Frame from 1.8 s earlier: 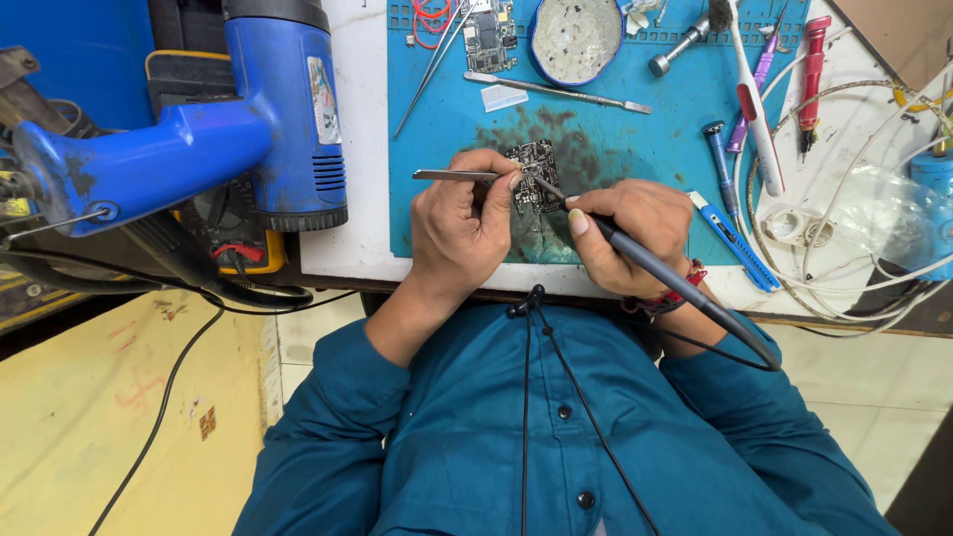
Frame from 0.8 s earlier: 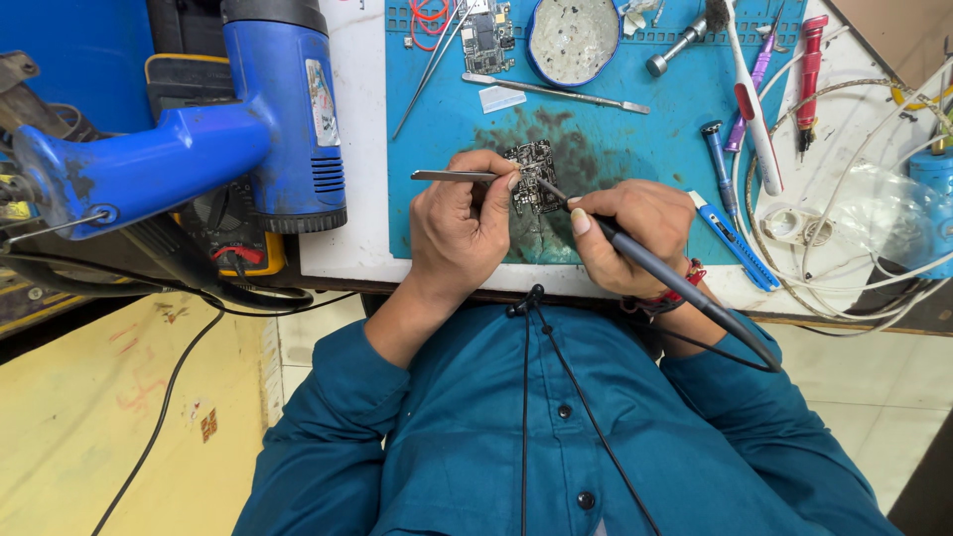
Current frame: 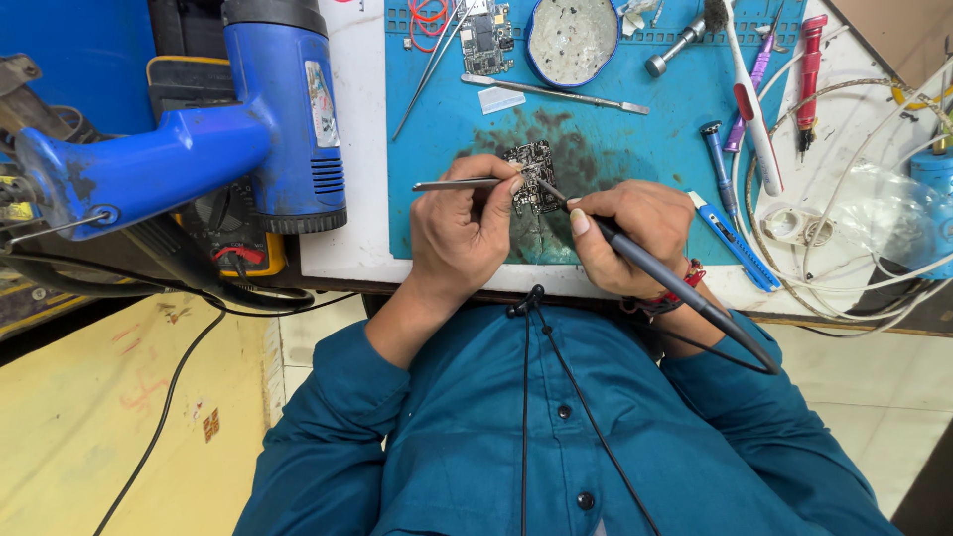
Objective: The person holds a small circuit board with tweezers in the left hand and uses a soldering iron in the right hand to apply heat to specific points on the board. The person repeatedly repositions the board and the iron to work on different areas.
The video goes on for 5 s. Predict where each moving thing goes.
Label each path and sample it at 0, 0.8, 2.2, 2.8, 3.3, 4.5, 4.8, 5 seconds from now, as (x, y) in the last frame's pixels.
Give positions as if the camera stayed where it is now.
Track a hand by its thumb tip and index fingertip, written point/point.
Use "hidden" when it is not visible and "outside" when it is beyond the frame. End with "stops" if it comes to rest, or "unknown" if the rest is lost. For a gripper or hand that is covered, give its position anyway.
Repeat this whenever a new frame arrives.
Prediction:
flat-handled metal tweezers: (469, 183) (473, 183) (472, 181) (472, 181) (439, 180) (420, 180) (441, 180) (454, 178)
gray soldering iron: (652, 265) (656, 266) (659, 265) (668, 268) (650, 269) (801, 241) (850, 232) (724, 252)
left hand: (517, 176)/(507, 171) (519, 176)/(510, 174) (520, 176)/(511, 171) (519, 176)/(510, 171) (502, 176)/(492, 162) (484, 177)/(471, 163) (501, 180)/(493, 169) (510, 176)/(503, 165)
right hand: (576, 212)/(584, 210) (582, 207)/(587, 205) (587, 203)/(593, 203) (594, 209)/(603, 212) (577, 197)/(581, 179) outside (827, 194)/(788, 173) (653, 196)/(651, 191)

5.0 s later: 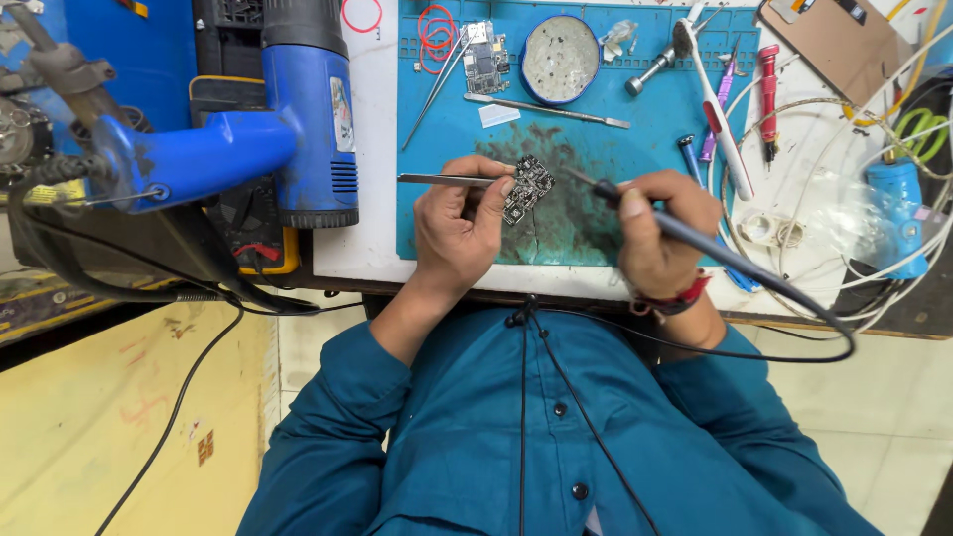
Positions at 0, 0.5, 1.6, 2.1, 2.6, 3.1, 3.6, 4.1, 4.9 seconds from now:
small black circuit board: (524, 189) (529, 182) (527, 180) (527, 179) (528, 178) (527, 177) (545, 195) stops
flat-handled metal tweezers: (457, 180) (478, 179) (475, 177) (476, 178) (476, 177) (458, 189) (468, 196) (471, 175) (471, 171)
gray soldering iron: (700, 241) (683, 247) (680, 247) (675, 252) (669, 258) (672, 251) (676, 241) (664, 261) (660, 263)
right hand: (634, 192)/(633, 190) (602, 197)/(609, 207) (602, 194)/(612, 204) (592, 200)/(602, 207) (588, 201)/(598, 205) (599, 195)/(606, 195) (608, 186)/(613, 186) (581, 210)/(592, 210) (573, 210)/(587, 210)

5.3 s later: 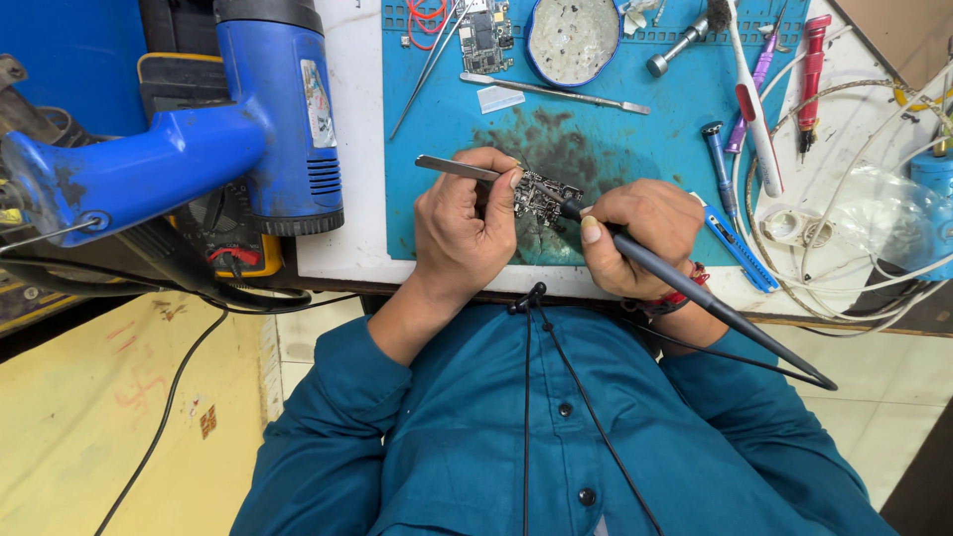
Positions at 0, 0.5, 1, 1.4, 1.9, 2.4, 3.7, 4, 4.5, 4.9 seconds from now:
gray soldering iron: (679, 281) (677, 281) (677, 282) (679, 282) (702, 241) (698, 265) stops
right hand: (584, 215)/(599, 215) (582, 216)/(597, 216) (581, 218)/(597, 219) (584, 218)/(597, 218) (612, 200)/(628, 184) (596, 215)/(604, 208) stops

